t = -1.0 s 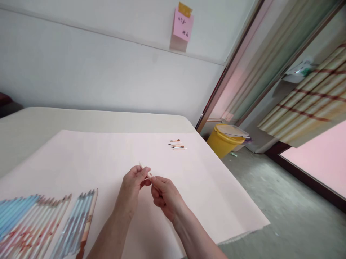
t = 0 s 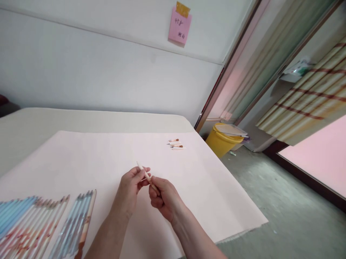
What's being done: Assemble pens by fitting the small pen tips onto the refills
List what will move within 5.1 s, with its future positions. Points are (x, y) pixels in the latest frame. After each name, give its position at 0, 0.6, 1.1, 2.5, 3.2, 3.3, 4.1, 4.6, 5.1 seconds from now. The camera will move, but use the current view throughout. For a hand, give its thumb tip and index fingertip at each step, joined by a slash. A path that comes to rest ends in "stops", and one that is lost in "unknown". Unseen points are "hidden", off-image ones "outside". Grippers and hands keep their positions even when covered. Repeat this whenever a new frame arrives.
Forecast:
cream pen with brown end: (149, 178) (148, 178) (149, 179) (148, 179) (148, 179) (148, 179) (140, 173) stops
left hand: (145, 169)/(148, 171) (145, 169)/(149, 170) (145, 168)/(150, 169) (148, 170)/(150, 172) (146, 169)/(148, 174) (146, 169)/(148, 174) (134, 165)/(134, 168) (134, 165)/(135, 166) (136, 165)/(139, 168)
right hand: (152, 177)/(156, 188) (152, 184)/(155, 184) (152, 181)/(149, 184) (151, 177)/(151, 185) (158, 171)/(151, 181) (159, 170)/(152, 180) (153, 179)/(154, 178) (157, 174)/(152, 179) (155, 175)/(149, 183)

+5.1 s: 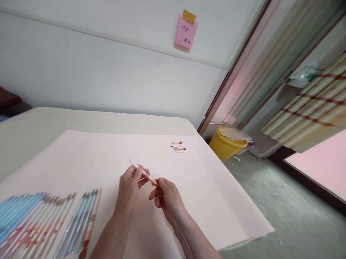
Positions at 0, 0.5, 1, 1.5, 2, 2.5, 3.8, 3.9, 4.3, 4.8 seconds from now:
cream pen with brown end: (146, 176) (145, 176) (147, 178) (117, 218) (100, 223) (98, 223) (94, 223) (93, 223) (95, 222) (96, 220)
left hand: (142, 166)/(144, 169) (141, 165)/(142, 167) (146, 168)/(148, 171) (176, 199)/(181, 194) (190, 224)/(190, 222) (196, 237)/(193, 227) (200, 247)/(196, 235) (199, 247)/(196, 234) (199, 242)/(196, 235) (196, 235)/(197, 230)
right hand: (160, 177)/(153, 184) (161, 174)/(153, 183) (152, 189)/(149, 186) (114, 227)/(115, 215) (97, 234)/(93, 217) (100, 236)/(95, 218) (91, 254)/(78, 234) (90, 254)/(79, 233) (90, 253)/(82, 235) (110, 229)/(110, 223)

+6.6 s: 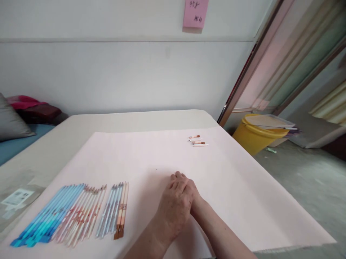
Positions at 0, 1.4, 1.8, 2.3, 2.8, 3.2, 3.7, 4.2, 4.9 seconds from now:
tiny pen tip: (156, 170) (159, 171) (160, 171) (162, 172) (165, 172) (169, 174) (166, 189) hidden hidden
left hand: (189, 194)/(192, 186) (163, 209)/(165, 207) (161, 212)/(166, 208) (156, 196)/(160, 198) (163, 177)/(166, 176) (166, 176)/(170, 177) (157, 175)/(159, 177) (156, 183)/(158, 187) (124, 189)/(125, 189)
right hand: (172, 184)/(171, 185) (162, 173)/(159, 171) (159, 171)/(157, 172) (159, 171)/(157, 174) (165, 172)/(168, 178) (171, 171)/(171, 178) (173, 176)/(170, 177) (170, 186)/(167, 189) (171, 182)/(168, 185)

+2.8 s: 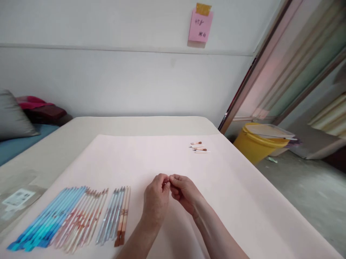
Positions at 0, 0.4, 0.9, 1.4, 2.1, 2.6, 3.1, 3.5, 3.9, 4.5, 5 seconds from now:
cream pen with brown end: (126, 214) (126, 214) (126, 214) (126, 214) (126, 214) (130, 218) (153, 207) (162, 195) (166, 188) (166, 186) (167, 185)
tiny pen tip: (169, 178) (173, 179) (170, 195) hidden hidden hidden (175, 176) stops
left hand: (167, 182)/(170, 182) (170, 181)/(173, 183) (161, 180)/(163, 182) (159, 189)/(161, 192) (126, 193)/(127, 193) (135, 197)/(136, 198) (160, 186)/(158, 190) (169, 185)/(171, 187) stops
right hand: (170, 177)/(172, 183) (175, 177)/(175, 183) (176, 182)/(174, 182) (172, 192)/(169, 195) (174, 188)/(171, 191) (173, 185)/(173, 186) (177, 177)/(179, 176) (177, 176)/(177, 174) (178, 178)/(177, 176) (177, 178)/(178, 176) (178, 178)/(179, 174)

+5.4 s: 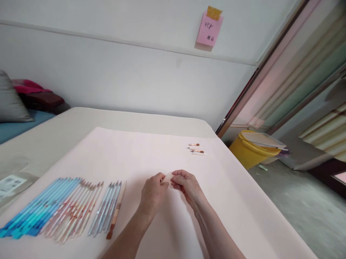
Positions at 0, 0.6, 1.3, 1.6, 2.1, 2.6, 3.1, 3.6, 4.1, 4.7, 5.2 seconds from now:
left hand: (165, 182)/(166, 184) (167, 181)/(167, 186) (166, 177)/(167, 181) (167, 177)/(168, 180) (167, 177)/(169, 179) (167, 177)/(170, 180) (168, 179)/(171, 181) (167, 179)/(171, 180) (167, 179)/(171, 181) (168, 179)/(171, 178) (169, 178)/(171, 176)
right hand: (173, 178)/(174, 174) (171, 182)/(171, 178) stops

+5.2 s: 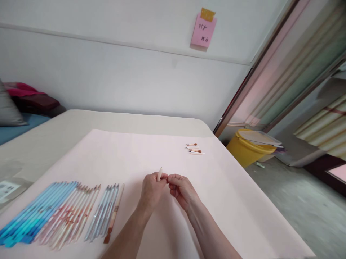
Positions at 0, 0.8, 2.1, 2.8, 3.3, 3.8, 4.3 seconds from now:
cream pen with brown end: (159, 177) (160, 178) (160, 177) (151, 174) (148, 184) (145, 193) (148, 194)
left hand: (166, 178)/(169, 177) (166, 180)/(170, 177) (166, 179)/(168, 178) (156, 177)/(157, 174) (153, 174)/(152, 183) (154, 187)/(154, 189) (156, 186)/(154, 187)
right hand: (168, 179)/(170, 180) (169, 179)/(171, 180) (171, 179)/(171, 180) (168, 184)/(163, 183) stops

